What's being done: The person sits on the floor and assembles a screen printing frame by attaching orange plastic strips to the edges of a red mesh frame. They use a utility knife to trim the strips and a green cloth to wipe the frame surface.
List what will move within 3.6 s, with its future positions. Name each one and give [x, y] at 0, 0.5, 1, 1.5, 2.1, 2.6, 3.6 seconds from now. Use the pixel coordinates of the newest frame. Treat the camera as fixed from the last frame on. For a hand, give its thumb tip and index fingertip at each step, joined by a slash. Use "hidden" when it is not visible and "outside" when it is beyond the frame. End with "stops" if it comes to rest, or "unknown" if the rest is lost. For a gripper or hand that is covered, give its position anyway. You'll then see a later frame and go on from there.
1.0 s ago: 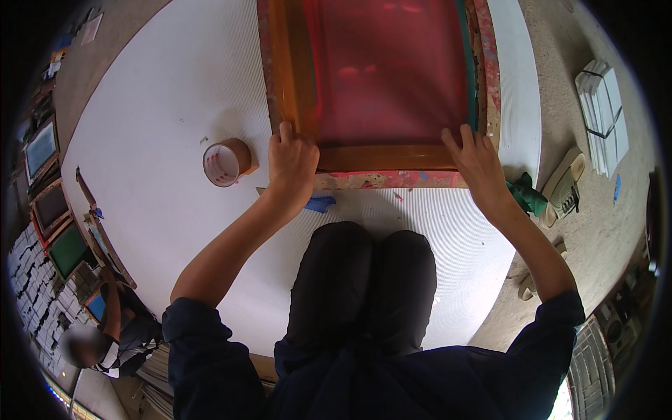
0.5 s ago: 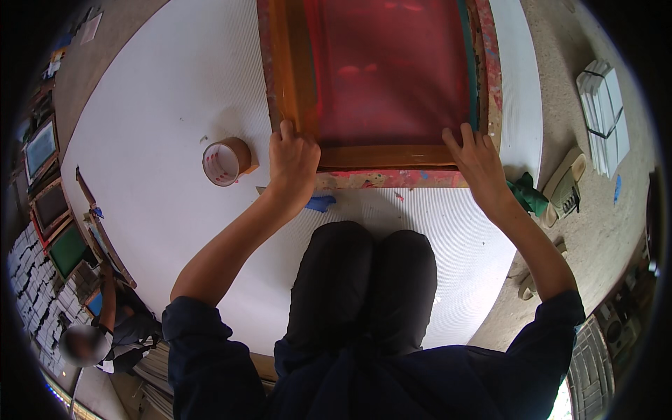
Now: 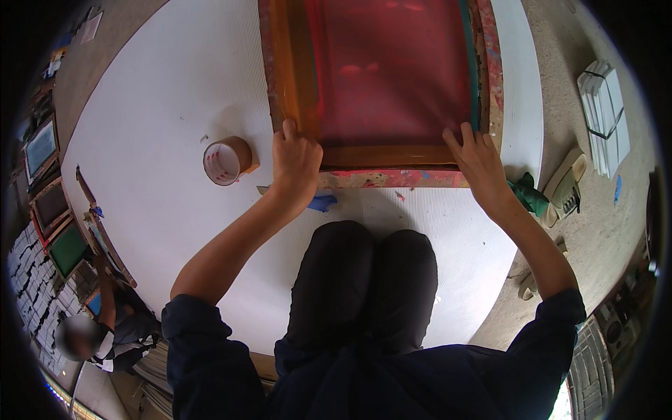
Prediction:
left hand: [292, 166]/[298, 155] [292, 168]/[297, 164] [294, 165]/[298, 161] [295, 165]/[297, 153] [294, 153]/[292, 141] [302, 180]/[286, 161] [306, 196]/[302, 158]
right hand: [471, 153]/[451, 130] [472, 156]/[451, 130] [473, 157]/[449, 129] [473, 153]/[448, 127] [474, 153]/[462, 129] [345, 151]/[336, 140] [370, 152]/[368, 142]

